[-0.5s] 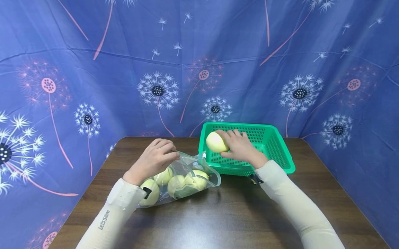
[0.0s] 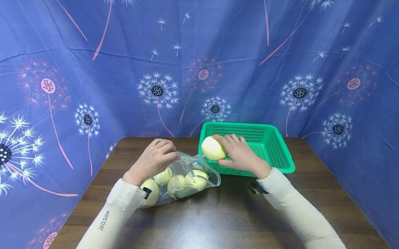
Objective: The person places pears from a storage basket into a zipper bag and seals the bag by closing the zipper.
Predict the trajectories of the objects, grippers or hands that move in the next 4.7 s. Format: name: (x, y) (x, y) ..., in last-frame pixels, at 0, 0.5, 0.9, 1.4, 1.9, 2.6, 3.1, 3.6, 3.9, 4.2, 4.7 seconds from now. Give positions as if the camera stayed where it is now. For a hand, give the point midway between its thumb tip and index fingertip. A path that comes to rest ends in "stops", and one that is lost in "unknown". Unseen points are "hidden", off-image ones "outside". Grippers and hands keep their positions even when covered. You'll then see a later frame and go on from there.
pale yellow pear: (213, 148) (210, 158) (209, 164) (201, 169) (197, 171) (190, 172) (185, 171) (177, 172) stops
right hand: (219, 151) (216, 160) (214, 166) (207, 172) (201, 173) (194, 173) (189, 173) (191, 172) (193, 173) (197, 175) (207, 171)

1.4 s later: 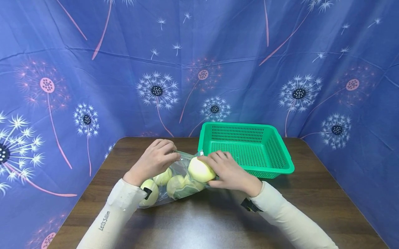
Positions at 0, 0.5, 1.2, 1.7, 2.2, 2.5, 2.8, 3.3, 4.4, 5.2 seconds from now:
pale yellow pear: (201, 169) (196, 171) (190, 172) (185, 171) (177, 172) stops
right hand: (206, 172) (201, 173) (194, 173) (189, 173) (190, 172) (193, 174) (196, 175) (206, 171) (214, 177) (212, 177)

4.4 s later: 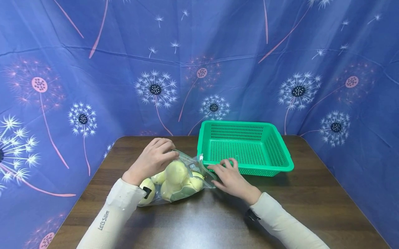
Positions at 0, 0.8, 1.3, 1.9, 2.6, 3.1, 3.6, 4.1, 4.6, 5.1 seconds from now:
pale yellow pear: (176, 172) (176, 172) (176, 172) (181, 168) (183, 164) (182, 163) (181, 164) (182, 164) stops
left hand: (180, 158) (180, 159) (179, 158) (173, 156) (163, 147) (158, 143) (152, 141) (146, 140) stops
right hand: (214, 176) (212, 176) (212, 176) (212, 170) (209, 157) (207, 148) (204, 142) (203, 138) (201, 133) (201, 128)

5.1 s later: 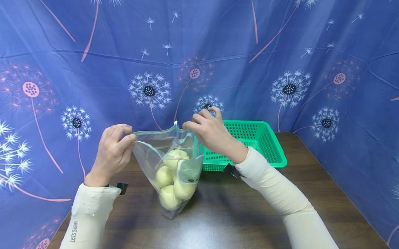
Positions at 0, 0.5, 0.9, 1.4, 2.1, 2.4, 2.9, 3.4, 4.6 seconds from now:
pale yellow pear: (176, 160) (186, 166) (181, 162) stops
left hand: (137, 140) (140, 142) (142, 143) (145, 145) (147, 147) (145, 142) (144, 132) (160, 125) (177, 126)

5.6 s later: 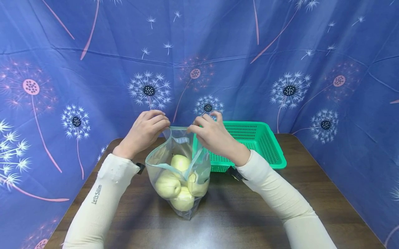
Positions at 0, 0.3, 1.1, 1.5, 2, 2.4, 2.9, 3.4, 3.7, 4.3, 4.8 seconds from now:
pale yellow pear: (180, 166) (179, 166) (176, 167) (175, 167) (176, 167) (176, 167) (174, 168) (170, 169) (168, 171) (167, 175) (168, 175)
left hand: (170, 127) (168, 127) (162, 126) (162, 126) (162, 125) (161, 126) (157, 127) (153, 127) (150, 127) (141, 131) (140, 131)
right hand: (197, 133) (200, 135) (201, 147) (200, 160) (195, 184) (204, 188) (214, 174) (220, 162) (226, 154) (227, 143) (228, 136)

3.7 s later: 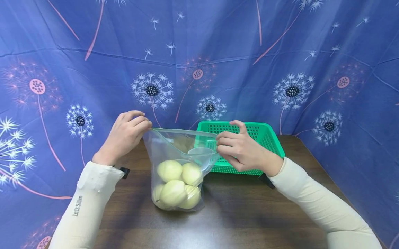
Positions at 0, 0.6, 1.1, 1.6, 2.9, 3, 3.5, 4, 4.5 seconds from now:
left hand: (152, 127) (144, 131) (142, 130) (142, 129) (142, 133) (141, 133) (139, 139) (138, 144) (140, 146)
right hand: (227, 154) (229, 144) (230, 136) stops

